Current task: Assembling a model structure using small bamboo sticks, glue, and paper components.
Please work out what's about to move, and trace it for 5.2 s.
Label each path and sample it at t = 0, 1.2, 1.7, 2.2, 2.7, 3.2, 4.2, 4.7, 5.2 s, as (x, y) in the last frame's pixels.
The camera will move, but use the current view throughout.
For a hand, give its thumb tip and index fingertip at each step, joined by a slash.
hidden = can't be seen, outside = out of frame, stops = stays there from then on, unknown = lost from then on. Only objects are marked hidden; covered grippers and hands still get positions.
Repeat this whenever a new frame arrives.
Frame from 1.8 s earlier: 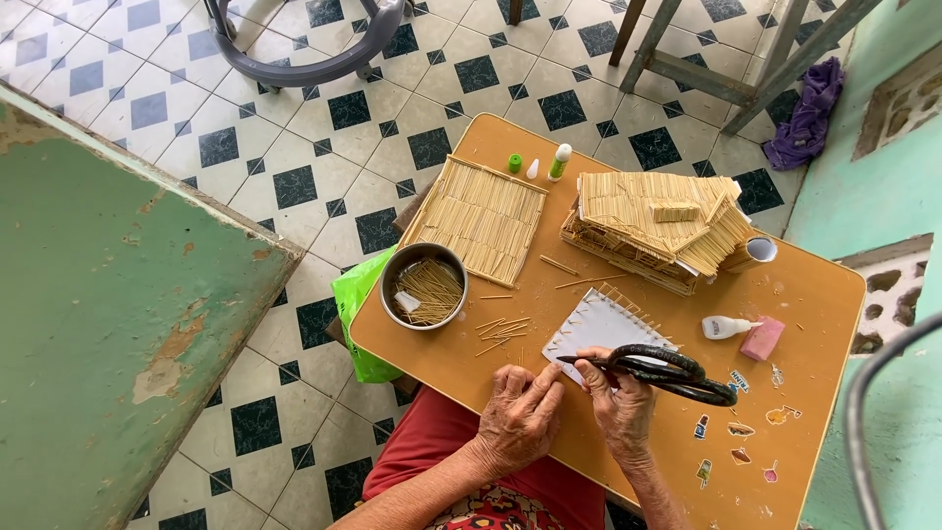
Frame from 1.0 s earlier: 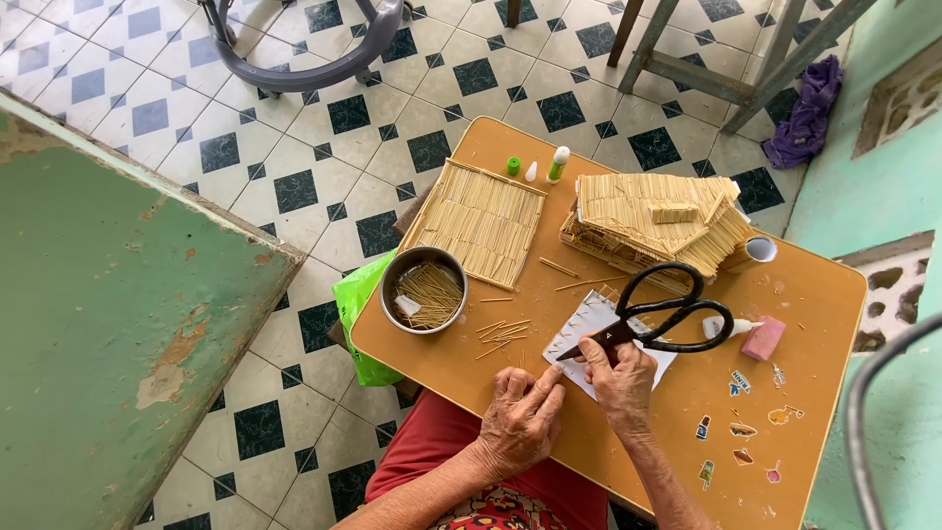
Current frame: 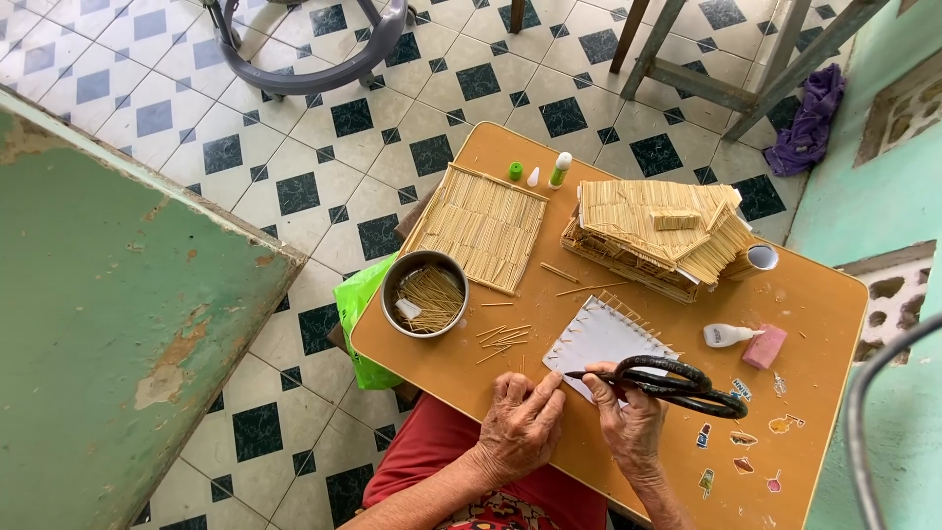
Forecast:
large black scissors: (642, 380) (628, 344) (665, 377) (641, 385) (633, 382) (651, 371) (762, 445) (713, 491) (682, 500)
left hand: (552, 406)/(556, 393) (552, 411)/(558, 395) (557, 406)/(556, 396) (558, 406)/(558, 396) (555, 408)/(559, 397) (553, 410)/(558, 398) (553, 415)/(565, 404) (581, 461)/(588, 452) outside
right hand: (588, 379)/(589, 371) (587, 360)/(586, 354) (609, 378)/(610, 365) (592, 388)/(594, 375) (587, 384)/(595, 367) (601, 374)/(600, 369) (703, 438)/(698, 433) (715, 453)/(731, 431) (703, 447)/(716, 437)

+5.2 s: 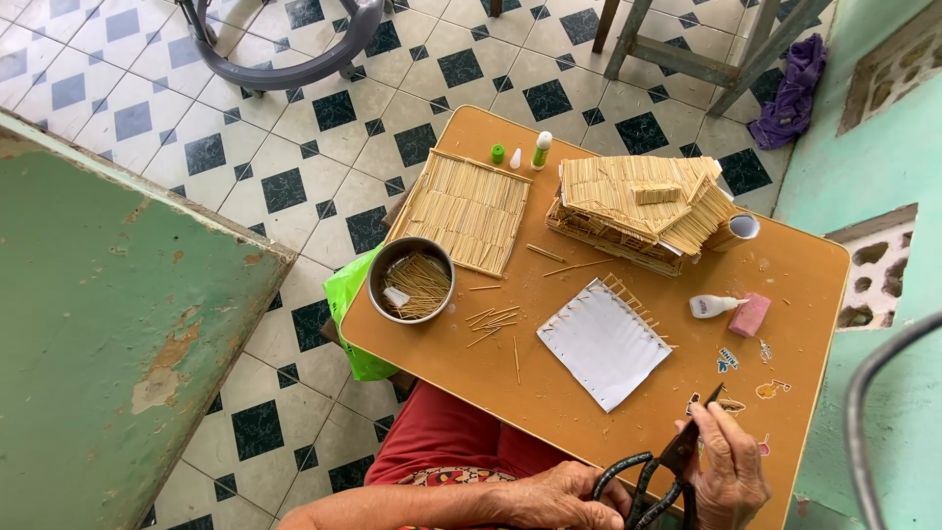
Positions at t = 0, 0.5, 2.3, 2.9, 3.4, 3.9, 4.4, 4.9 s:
large black scissors: (670, 467) (658, 442) (688, 402) stops
small white glue bottle: (711, 306) (711, 306) (711, 306) (720, 295) (712, 280) (694, 329) (661, 418) (637, 384)
left hand: (621, 513)/(624, 515) (628, 501)/(636, 493) (634, 477)/(628, 489) (629, 473)/(641, 482) (623, 471)/(637, 480) (620, 472)/(636, 480) (647, 443)/(659, 449) (617, 411)/(635, 418)
right hand: (690, 415)/(702, 405) (671, 421)/(694, 396) (695, 397)/(701, 370) (722, 317)/(716, 278) (715, 298)/(707, 278) (746, 326)/(721, 313) (648, 448)/(633, 410) (693, 421)/(695, 388)

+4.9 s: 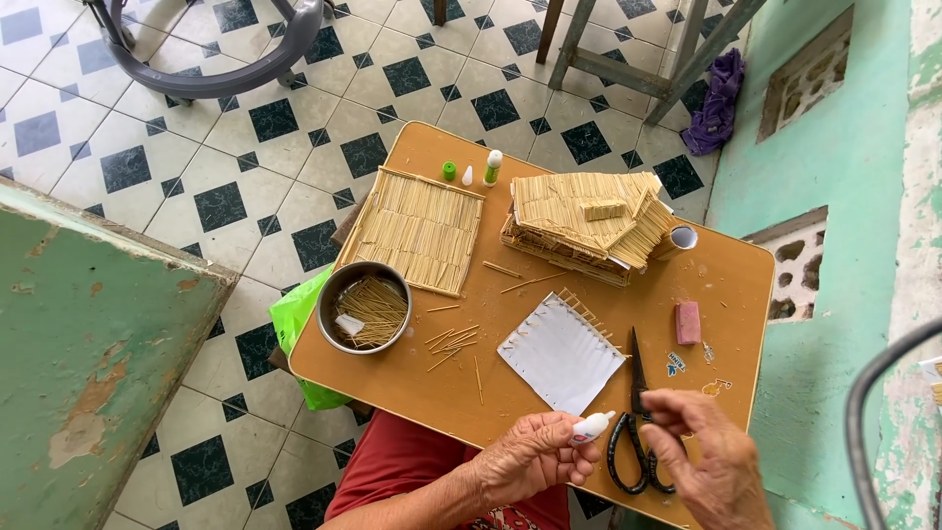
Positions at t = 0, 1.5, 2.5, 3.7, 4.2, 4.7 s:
small white glue bottle: (592, 427) (637, 303) stops
left hand: (575, 428)/(592, 433) (586, 470)/(600, 474) (580, 469)/(594, 471) (577, 480)/(588, 478) (535, 463)/(550, 455) (447, 406)/(454, 389)
right hand: (645, 433)/(646, 400) (625, 302)/(642, 300) (622, 304)/(638, 306) (633, 315)/(644, 304) (668, 330)/(681, 324) (502, 405)/(504, 379)

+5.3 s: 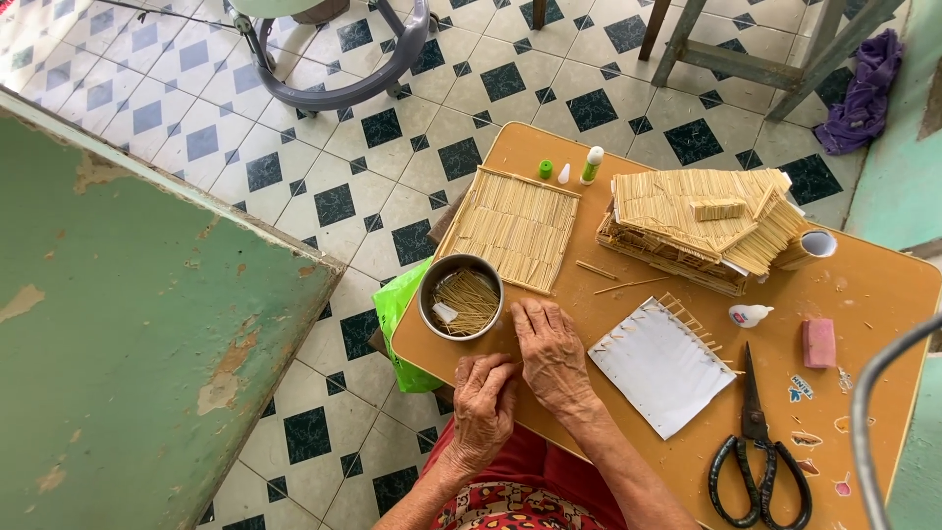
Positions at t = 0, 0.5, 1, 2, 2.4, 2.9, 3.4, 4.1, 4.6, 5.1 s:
small bunch of thin bamboo sticks: (543, 339) (543, 341) (555, 338) (550, 350) (550, 354) (554, 360) (549, 369) stops
left hand: (511, 374)/(516, 364) (530, 370)/(535, 341) (543, 367)/(549, 338) (546, 370)/(540, 349) (536, 374)/(534, 364) (543, 380)/(542, 371) (542, 384)/(541, 375) (544, 384)/(545, 368) stops
right hand: (530, 331)/(516, 301) (572, 398)/(566, 373) (598, 442)/(605, 412) (555, 374)/(564, 339) (559, 380)/(559, 344) (562, 387)/(575, 352) (563, 387)/(566, 356) (567, 394)/(568, 358) (566, 389)/(563, 365) (569, 413)/(577, 377)

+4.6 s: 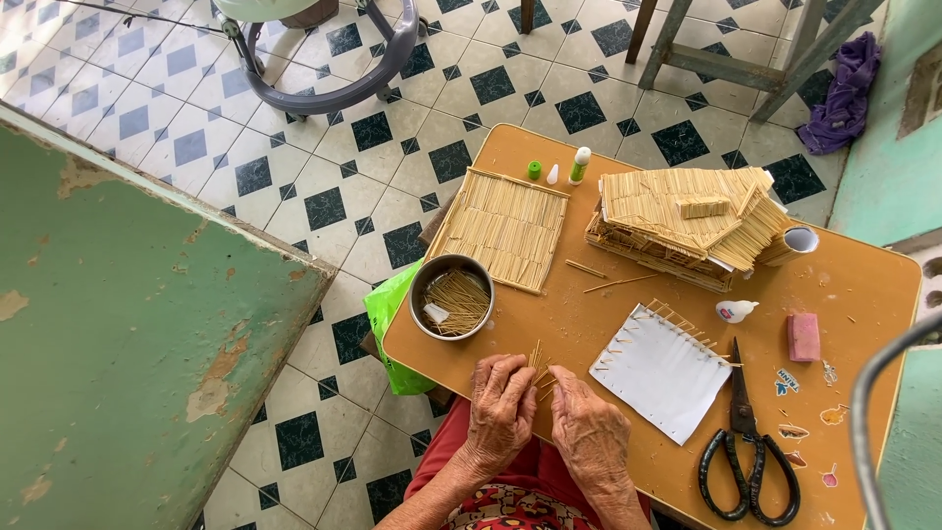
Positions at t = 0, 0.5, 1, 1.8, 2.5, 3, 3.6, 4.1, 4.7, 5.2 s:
pink rectangular block: (802, 337) (802, 337) (802, 337) (802, 337) (802, 337) (802, 337) (804, 332) (762, 308) hidden hidden
small bunch of thin bamboo sticks: (539, 371) (540, 371) (532, 363) (517, 362) (516, 346) stops
left hand: (531, 382)/(533, 368) (533, 378)/(533, 362) (531, 386)/(526, 370) (517, 391)/(507, 355) (508, 353)/(505, 359) (505, 353)/(501, 363) (505, 352)/(501, 362) (503, 350)/(501, 353) (501, 349)/(504, 347) (501, 351)/(506, 347)
right hand: (557, 387)/(554, 364) (560, 411)/(567, 375) (538, 420)/(537, 383) (517, 404)/(530, 369) (552, 344)/(545, 308) (646, 344)/(626, 311) (795, 341)/(832, 332) (751, 303)/(760, 295) (554, 302)/(564, 314) (557, 321)/(566, 330)

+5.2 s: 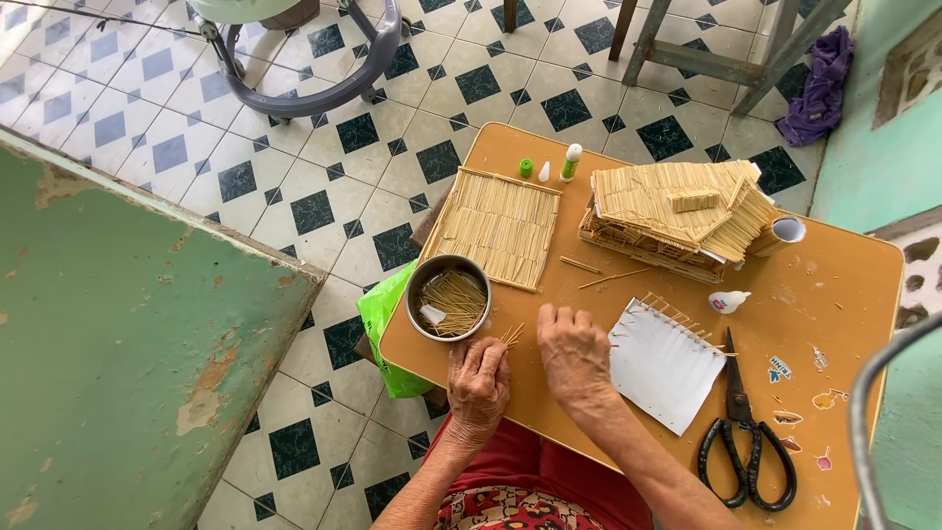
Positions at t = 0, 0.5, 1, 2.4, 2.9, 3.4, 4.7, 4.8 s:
large black scissors: (740, 418) (740, 418) (740, 418) (740, 418) (740, 418) (740, 418) (743, 449) (736, 454)
pink rectangular block: hidden hidden hidden (631, 433) (677, 418) (650, 393) (670, 469) (698, 495)
white paper panel edged with sticks: (662, 364) (662, 364) (662, 364) (662, 364) (656, 357) (619, 341) stops
small bunch of thin bamboo sticks: (511, 337) (509, 337) (511, 335) hidden hidden hidden (539, 355) (539, 355)
left hand: (500, 350)/(504, 345) (497, 348)/(504, 347) (497, 350)/(506, 345) (604, 375)/(596, 341) (602, 376)/(594, 342) (570, 362)/(562, 336) (663, 489)/(668, 473) (690, 512)/(705, 496)
right hand: (553, 318)/(562, 327) (540, 362)/(542, 370) (546, 384)/(539, 380) (645, 439)/(633, 420) (668, 437)/(681, 419) (647, 405)/(653, 396) (738, 418)/(755, 420) (738, 438)/(750, 435)

